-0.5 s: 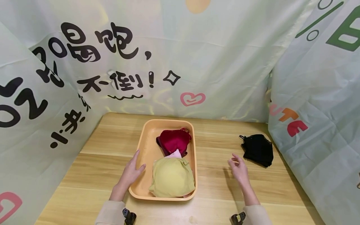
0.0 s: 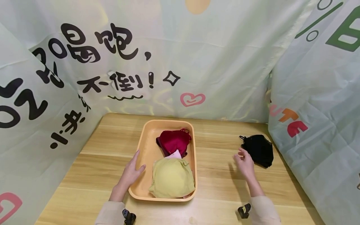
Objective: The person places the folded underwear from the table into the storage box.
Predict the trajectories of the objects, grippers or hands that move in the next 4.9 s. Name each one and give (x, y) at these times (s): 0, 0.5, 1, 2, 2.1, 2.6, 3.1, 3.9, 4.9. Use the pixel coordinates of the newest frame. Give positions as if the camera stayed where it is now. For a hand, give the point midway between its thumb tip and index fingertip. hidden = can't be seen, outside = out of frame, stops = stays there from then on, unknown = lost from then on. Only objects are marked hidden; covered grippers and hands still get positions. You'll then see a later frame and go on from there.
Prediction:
black folded bra: (258, 150) (258, 150) (258, 150) (258, 150) (258, 150) (257, 148) (257, 149) (256, 150) (251, 154)
right hand: (242, 152) (247, 151) (254, 151) (267, 148) (267, 148) (268, 145) (270, 148) (270, 151) (265, 151)

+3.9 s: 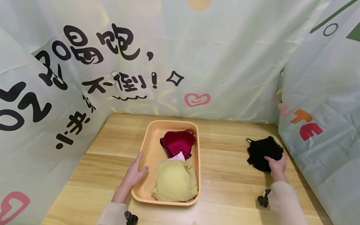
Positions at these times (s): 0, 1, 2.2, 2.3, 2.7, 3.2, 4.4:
black folded bra: (265, 154) (259, 157) (244, 149) (241, 148) (233, 145) (218, 139) (197, 137)
right hand: (280, 155) (274, 155) (259, 147) (257, 146) (247, 144) (234, 138) (212, 134)

